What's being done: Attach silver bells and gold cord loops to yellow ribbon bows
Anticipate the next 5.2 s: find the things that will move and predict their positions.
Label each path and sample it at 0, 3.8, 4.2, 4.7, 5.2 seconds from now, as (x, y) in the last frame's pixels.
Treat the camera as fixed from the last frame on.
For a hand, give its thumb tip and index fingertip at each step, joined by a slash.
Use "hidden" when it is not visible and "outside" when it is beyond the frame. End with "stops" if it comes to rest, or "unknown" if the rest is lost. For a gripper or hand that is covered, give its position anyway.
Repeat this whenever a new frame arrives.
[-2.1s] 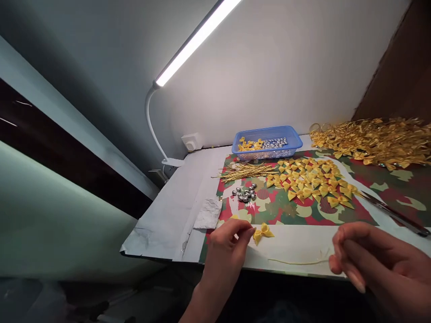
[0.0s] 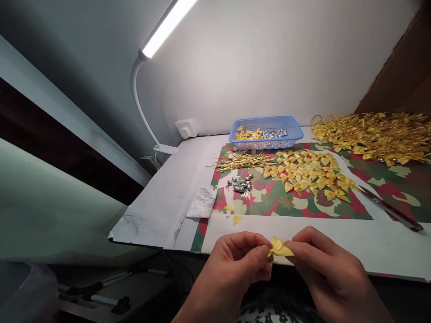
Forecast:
yellow ribbon bow: (277, 248) (271, 225) stops
silver bell: hidden hidden (270, 223) (275, 226) (277, 233)
left hand: (273, 247)/(275, 256) (252, 198)/(255, 205) (269, 223)/(268, 224) (270, 223)/(269, 224) (271, 240)/(269, 219)

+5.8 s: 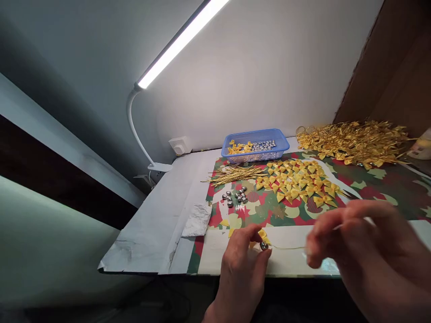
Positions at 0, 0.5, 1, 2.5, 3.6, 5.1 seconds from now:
yellow ribbon bow: (264, 237) (264, 237) (277, 247) (256, 246) (263, 247) (265, 244)
silver bell: (264, 245) (268, 251) (268, 251) (275, 270) stops
needle with yellow thread: (296, 249) (307, 254) (317, 260) (270, 273) (270, 278) (271, 273)
left hand: (259, 250)/(260, 230) (262, 250)/(261, 232) (267, 238)/(271, 242) (259, 249)/(260, 255) (263, 252)/(266, 257) (263, 252)/(262, 258)

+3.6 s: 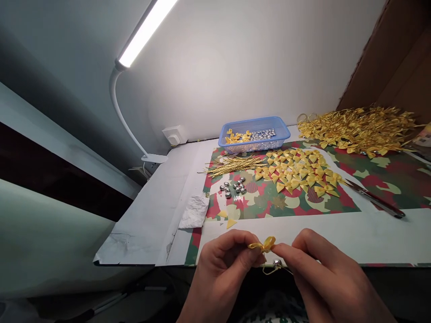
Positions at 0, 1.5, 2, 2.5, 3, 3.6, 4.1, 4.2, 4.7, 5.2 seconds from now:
yellow ribbon bow: (263, 246) (267, 243) (271, 245) (272, 249) (270, 251) (272, 254) (273, 260) (268, 258) (262, 292) (263, 314)
silver bell: (277, 264) (278, 263) (279, 262) hidden hidden hidden hidden hidden hidden outside
needle with yellow thread: (269, 272) (270, 267) (270, 269) (270, 271) (269, 268) (270, 271) (272, 276) (270, 273) (274, 263) (277, 236)
left hand: (262, 245)/(264, 251) (262, 245)/(260, 251) (265, 248)/(264, 251) (260, 254)/(267, 253) (258, 255)/(265, 257) (261, 261)/(273, 265) (261, 262)/(275, 265) (263, 259)/(270, 259) (274, 265)/(274, 271) (280, 277)/(282, 281)
right hand: (297, 260)/(274, 255) (286, 256)/(274, 260) (289, 259)/(281, 265) (285, 256)/(275, 264) (281, 257)/(275, 270) (278, 256)/(276, 271) unknown

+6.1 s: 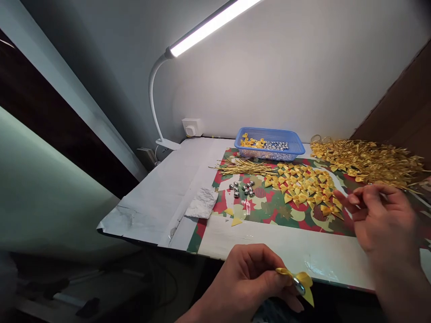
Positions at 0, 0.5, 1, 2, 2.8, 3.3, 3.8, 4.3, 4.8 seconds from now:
yellow ribbon bow: (298, 281) (286, 259) (288, 264) (297, 273) (286, 264) (284, 269) (284, 251) (277, 235) (274, 231)
silver bell: (300, 288) (291, 273) (288, 278) (285, 273) (280, 269) (278, 272) (283, 259) (275, 238) (275, 236)
needle with yellow thread: (329, 230) (319, 243) (306, 263) hidden hidden hidden hidden (311, 241) (310, 225)
left hand: (296, 276)/(289, 285) (291, 260)/(286, 272) (286, 261)/(282, 273) (302, 282)/(302, 270) (291, 277)/(286, 252) (287, 276)/(281, 228) (286, 253)/(285, 251) (272, 233)/(279, 237) (269, 215)/(273, 216)

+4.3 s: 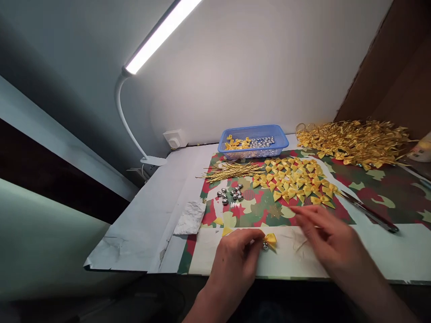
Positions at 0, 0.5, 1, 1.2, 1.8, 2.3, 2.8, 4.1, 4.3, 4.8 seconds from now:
needle with yellow thread: (301, 243) (295, 228) (288, 226) (284, 224) (281, 224) (288, 227) hidden (282, 234) stops
gold cord: hidden hidden hidden hidden hidden (251, 173) (255, 222) (255, 258) stops
left hand: (263, 240)/(270, 243) (257, 222)/(262, 222) (243, 162)/(240, 159) (248, 164)/(245, 159) (249, 161)/(245, 156) (256, 151)/(254, 154) (262, 216)/(256, 218) (242, 252)/(254, 240) (243, 252)/(255, 241) (244, 256)/(256, 241)
right hand: (290, 222)/(282, 217) (327, 208)/(316, 199) (309, 222)/(297, 224) (303, 224)/(289, 228) (297, 233)/(285, 237) (303, 223)/(294, 210) (265, 252)/(256, 261) (257, 265)/(255, 274) (260, 258)/(264, 284) (256, 260)/(266, 288)

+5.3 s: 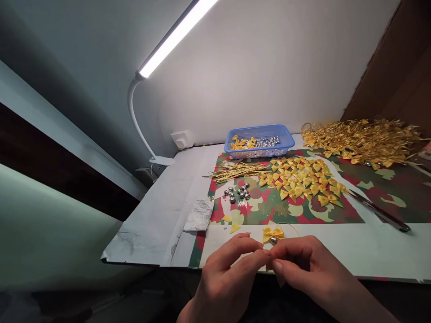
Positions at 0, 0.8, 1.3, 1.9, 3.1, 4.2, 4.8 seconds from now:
needle with yellow thread: (294, 229) (292, 229) (291, 230) (290, 231) (282, 217) hidden hidden
gold cord: (269, 262) (276, 277) (282, 281) (288, 278) (277, 249) (274, 258) (275, 256)
left hand: (253, 261)/(275, 255) (271, 265)/(277, 267) (281, 271)/(287, 275) (288, 264)/(290, 274) (275, 251)/(278, 257) (272, 249)/(279, 253) (262, 246)/(275, 248)
right hand: (269, 263)/(274, 282) (282, 258)/(279, 271) (287, 259)/(288, 279) (292, 257)/(281, 258) (285, 234)/(282, 244) (277, 241)/(282, 259) (278, 237)/(282, 254)

